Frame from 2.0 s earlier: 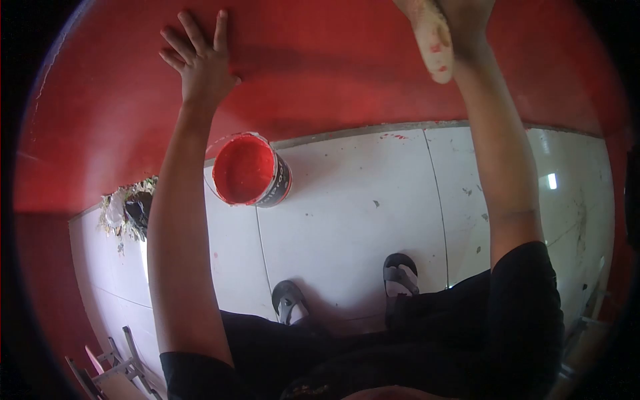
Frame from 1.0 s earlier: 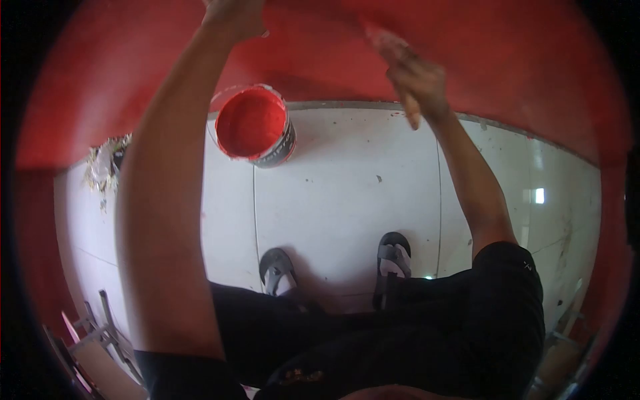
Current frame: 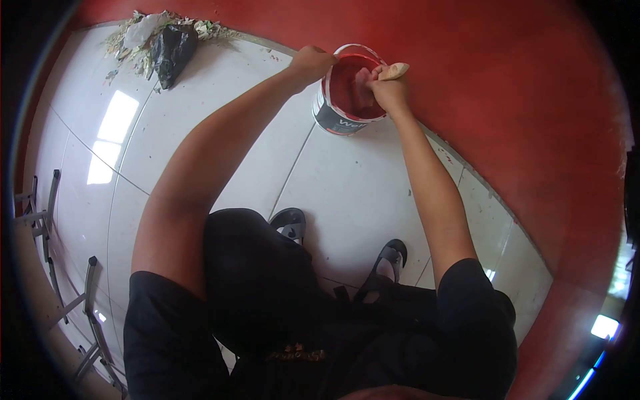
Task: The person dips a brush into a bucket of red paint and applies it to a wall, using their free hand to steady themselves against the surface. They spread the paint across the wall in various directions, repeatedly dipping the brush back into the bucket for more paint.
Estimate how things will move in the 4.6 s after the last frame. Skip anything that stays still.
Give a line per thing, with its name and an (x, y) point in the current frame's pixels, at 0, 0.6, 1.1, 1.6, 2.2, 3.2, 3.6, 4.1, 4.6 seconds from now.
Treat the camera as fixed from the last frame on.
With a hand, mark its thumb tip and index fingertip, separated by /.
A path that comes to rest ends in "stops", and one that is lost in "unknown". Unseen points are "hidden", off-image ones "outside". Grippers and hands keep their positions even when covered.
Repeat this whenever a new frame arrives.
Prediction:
wide paintbrush with wooden handle: (374, 82) (399, 108) (421, 111) (454, 99) (415, 128) (424, 135) (474, 131) (424, 144) (494, 135)
bucket of red paint: (351, 94) (351, 96) (329, 97) (307, 105) stops
left hand: (336, 59)/(333, 63) (339, 74)/(329, 59) (299, 61)/(293, 57) (272, 83)/(265, 85) outside (424, 3)/outside (422, 1)/outside (424, 1)/outside outside
right hand: (370, 81)/(375, 80) (388, 111)/(404, 112) (424, 114)/(433, 121) (441, 109)/(444, 115) (411, 130)/(410, 130) (420, 138)/(420, 140) (463, 133)/(466, 140) (417, 149)/(419, 150) (485, 133)/(488, 142)

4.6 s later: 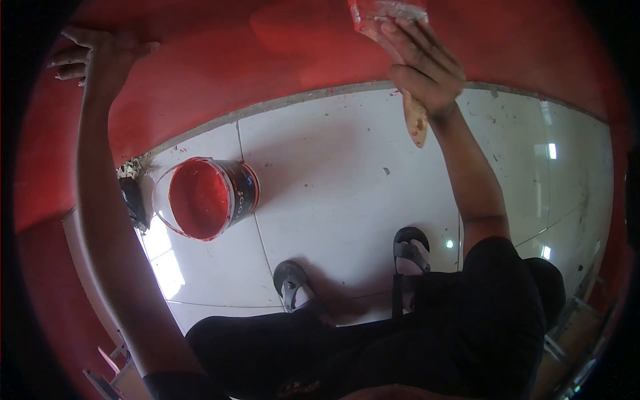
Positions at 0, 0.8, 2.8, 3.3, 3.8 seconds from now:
wide paintbrush with wooden handle: (402, 55) (345, 75) (316, 105) (310, 95) (302, 83)
right hand: (385, 64)/(401, 74) (342, 90)/(348, 88) (317, 116)/(320, 114) unknown

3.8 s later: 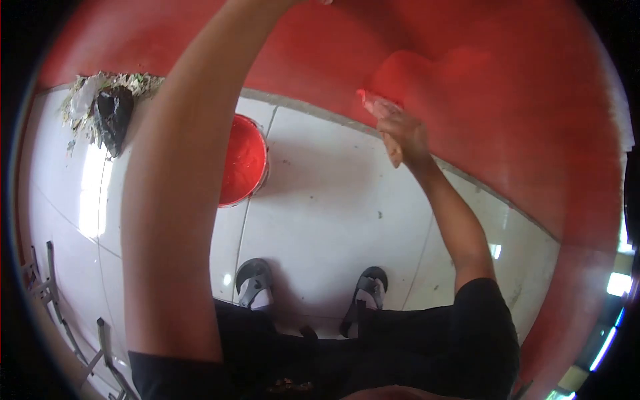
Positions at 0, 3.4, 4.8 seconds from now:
wide paintbrush with wooden handle: (386, 120) (523, 99) (351, 153)
right hand: (383, 130)/(387, 129) (512, 85)/(503, 89) (346, 160)/(350, 162)

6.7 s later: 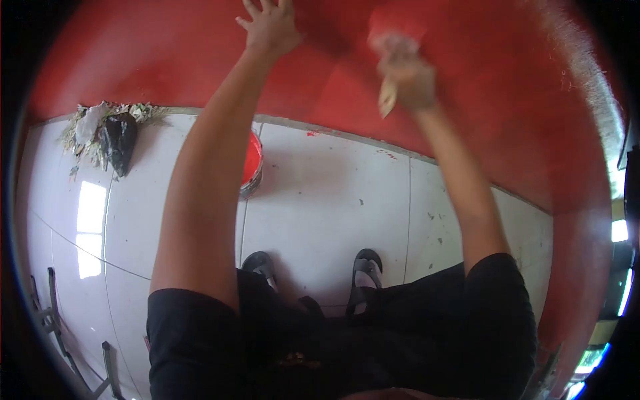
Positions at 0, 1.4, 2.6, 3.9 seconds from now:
left hand: (307, 37)/outside (306, 50)/outside (316, 1)/outside unknown
right hand: (390, 66)/(385, 59) outside unknown

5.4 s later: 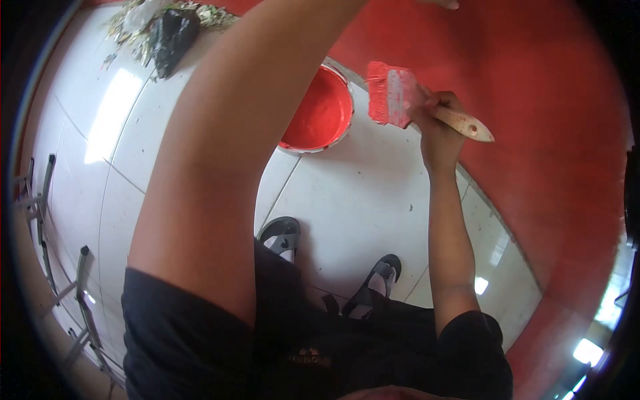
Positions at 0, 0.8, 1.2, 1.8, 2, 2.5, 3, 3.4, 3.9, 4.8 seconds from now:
wide paintbrush with wooden handle: (420, 103) (333, 89) (374, 134) hidden hidden hidden hidden hidden hidden hidden
left hand: (459, 5)/outside outside outside unknown
right hand: (411, 106)/(417, 113) (322, 90)/(331, 87) (380, 134)/(389, 132) unknown

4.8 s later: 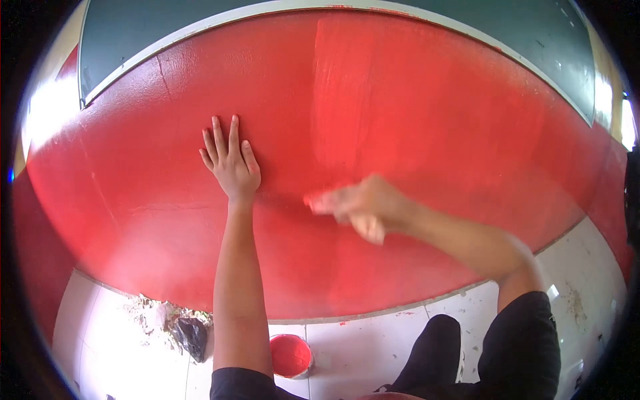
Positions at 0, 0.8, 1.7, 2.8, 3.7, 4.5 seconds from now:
wide paintbrush with wooden handle: (347, 210) (371, 72) (348, 179) hidden (383, 158) hidden
right hand: (342, 210)/(348, 216) (369, 80)/(371, 78) (352, 177)/(353, 177) (371, 74)/(384, 78) (357, 145)/(354, 144) (382, 114)/(379, 108)

